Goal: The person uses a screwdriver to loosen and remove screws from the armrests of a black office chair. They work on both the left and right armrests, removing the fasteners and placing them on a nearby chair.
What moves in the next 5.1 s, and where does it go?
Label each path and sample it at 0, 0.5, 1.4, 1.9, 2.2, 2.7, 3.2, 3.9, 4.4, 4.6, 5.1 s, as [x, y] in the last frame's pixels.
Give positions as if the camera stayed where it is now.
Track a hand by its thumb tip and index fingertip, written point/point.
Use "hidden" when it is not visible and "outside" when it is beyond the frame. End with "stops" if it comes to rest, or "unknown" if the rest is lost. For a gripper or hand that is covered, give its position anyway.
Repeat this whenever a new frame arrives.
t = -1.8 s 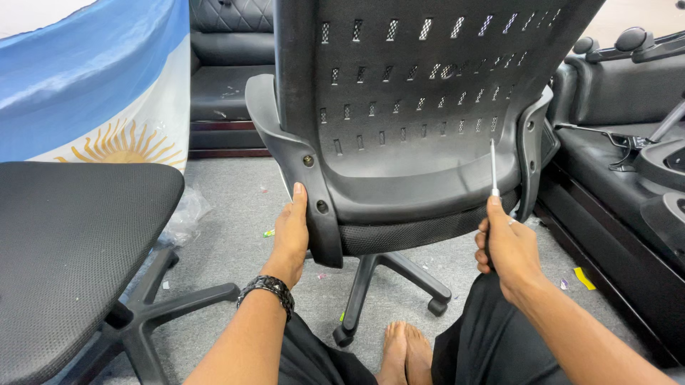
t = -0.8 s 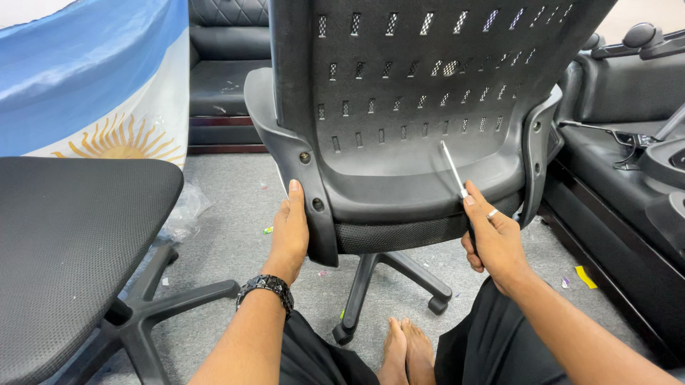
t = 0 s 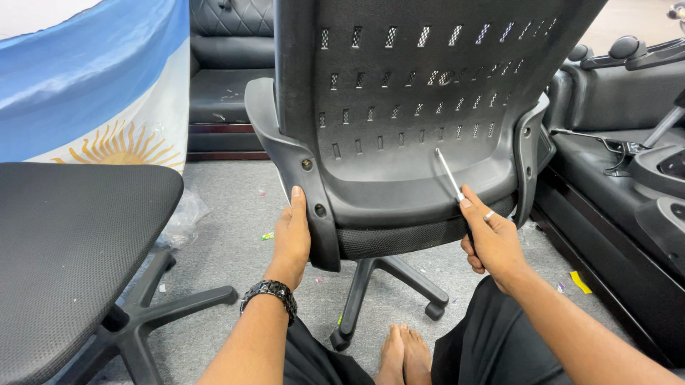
black-handled screwdriver: [462, 203] [464, 202] [461, 203] [482, 200] [472, 212] [441, 254] [430, 267] stops
left hand: [296, 190]/[317, 211] [297, 192]/[311, 208] [303, 197]/[320, 210] [335, 206]/[346, 236] [341, 208]/[355, 233] [354, 179]/[347, 199] [357, 184]/[359, 197] stops
right hand: [464, 203]/[463, 189] [465, 200]/[464, 186] [455, 198]/[469, 189] [491, 195]/[467, 213] [484, 217]/[456, 222] [460, 253]/[453, 288] [447, 264]/[448, 301] [443, 262]/[448, 306] [452, 262]/[453, 305] [448, 261]/[451, 307] [452, 268]/[452, 309]

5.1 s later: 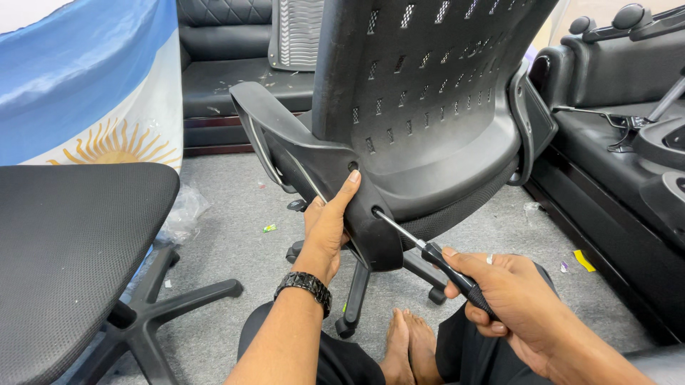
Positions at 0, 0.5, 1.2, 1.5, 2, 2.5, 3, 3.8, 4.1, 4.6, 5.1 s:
right hand: [455, 252]/[457, 293] [447, 249]/[450, 292] [442, 248]/[430, 272] [433, 248]/[438, 281] [425, 248]/[442, 295] [427, 260]/[441, 259] [439, 243]/[439, 279] [441, 252]/[435, 282] [423, 264]/[431, 267] [438, 247]/[429, 271] [432, 243]/[437, 267]

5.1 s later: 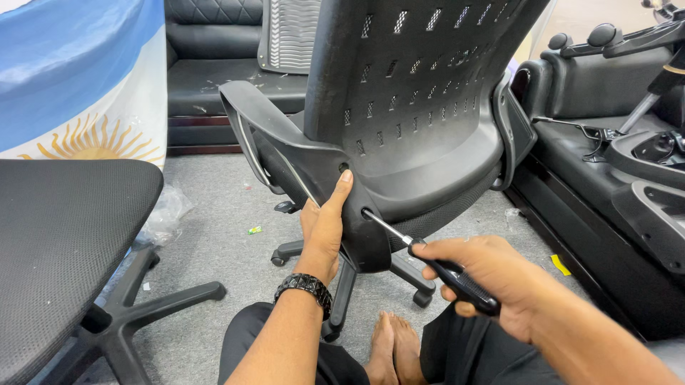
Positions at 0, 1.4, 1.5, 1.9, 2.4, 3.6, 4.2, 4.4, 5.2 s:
right hand: [419, 246]/[424, 270] [429, 249]/[433, 251] [429, 244]/[435, 259] [425, 234]/[442, 276] [427, 238]/[441, 271] [425, 249]/[436, 259] [423, 258]/[434, 250] [420, 248]/[427, 251] [430, 243]/[431, 279]

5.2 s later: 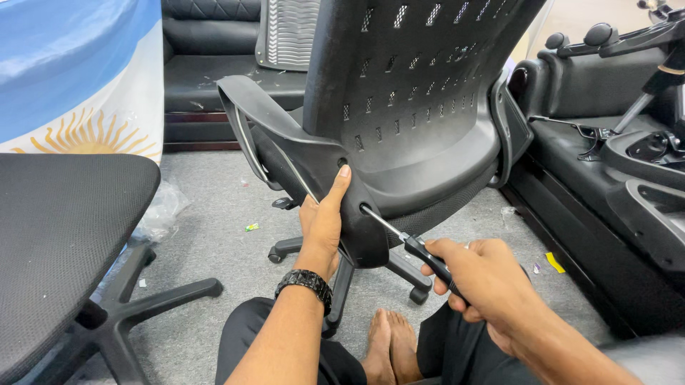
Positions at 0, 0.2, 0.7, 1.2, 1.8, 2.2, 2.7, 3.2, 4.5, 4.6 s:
right hand: [428, 240]/[429, 276] [418, 246]/[430, 275] [425, 254]/[423, 281] [414, 253]/[423, 278] [426, 258]/[435, 244] [427, 248]/[418, 272] [427, 252]/[420, 281] [419, 250]/[421, 288] [435, 255]/[431, 283] [426, 256]/[426, 268]

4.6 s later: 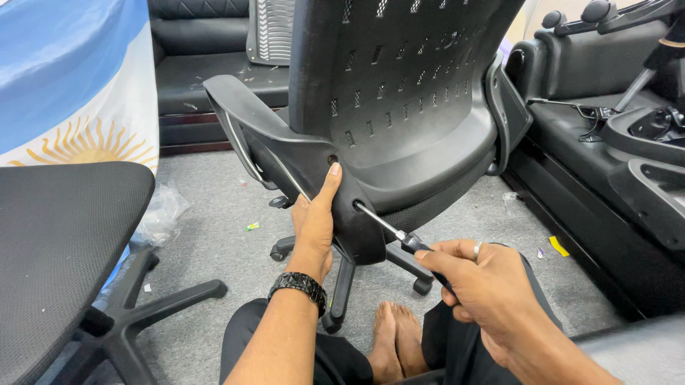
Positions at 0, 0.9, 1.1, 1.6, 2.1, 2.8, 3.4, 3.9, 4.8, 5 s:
right hand: [423, 251]/[424, 262] [419, 252]/[428, 263] [429, 254]/[416, 284] [418, 258]/[425, 269] [412, 253]/[426, 251] [423, 244]/[425, 255] [425, 235]/[438, 255] [421, 235]/[426, 259] [422, 232]/[429, 257] [425, 239]/[431, 264]

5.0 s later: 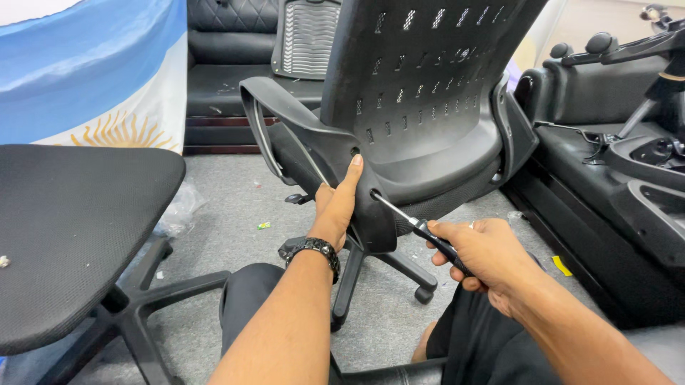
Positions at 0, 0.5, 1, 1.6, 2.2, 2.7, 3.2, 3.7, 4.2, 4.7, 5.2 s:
black-handled screwdriver: [422, 228] [440, 240] [454, 266] [476, 305] [485, 327] [491, 324] [493, 323] [484, 324] [491, 317] [485, 324] [488, 324]
black office chair with slotted backrest and armrests: [400, 147] [404, 150] [414, 164] [422, 185] [425, 187] [427, 187] [427, 186] [429, 190] [428, 192] [427, 192] [433, 194]
left hand: [359, 158]/[347, 177] [366, 164]/[353, 189] [365, 182]/[358, 200] [373, 205]/[359, 224] [373, 210]/[350, 226] [381, 214]/[366, 223] [378, 216]/[365, 219] [372, 220]/[363, 219] [375, 222]/[362, 219] [374, 219]/[367, 222] [376, 222]/[369, 224]
right hand: [433, 226]/[438, 249] [451, 236]/[453, 259] [468, 261]/[468, 293] [491, 301]/[494, 337] [489, 350]/[503, 348] [511, 332]/[524, 362] [504, 335]/[511, 354] [500, 334]/[515, 373] [513, 317]/[522, 349] [504, 332]/[525, 381] [501, 340]/[516, 356]

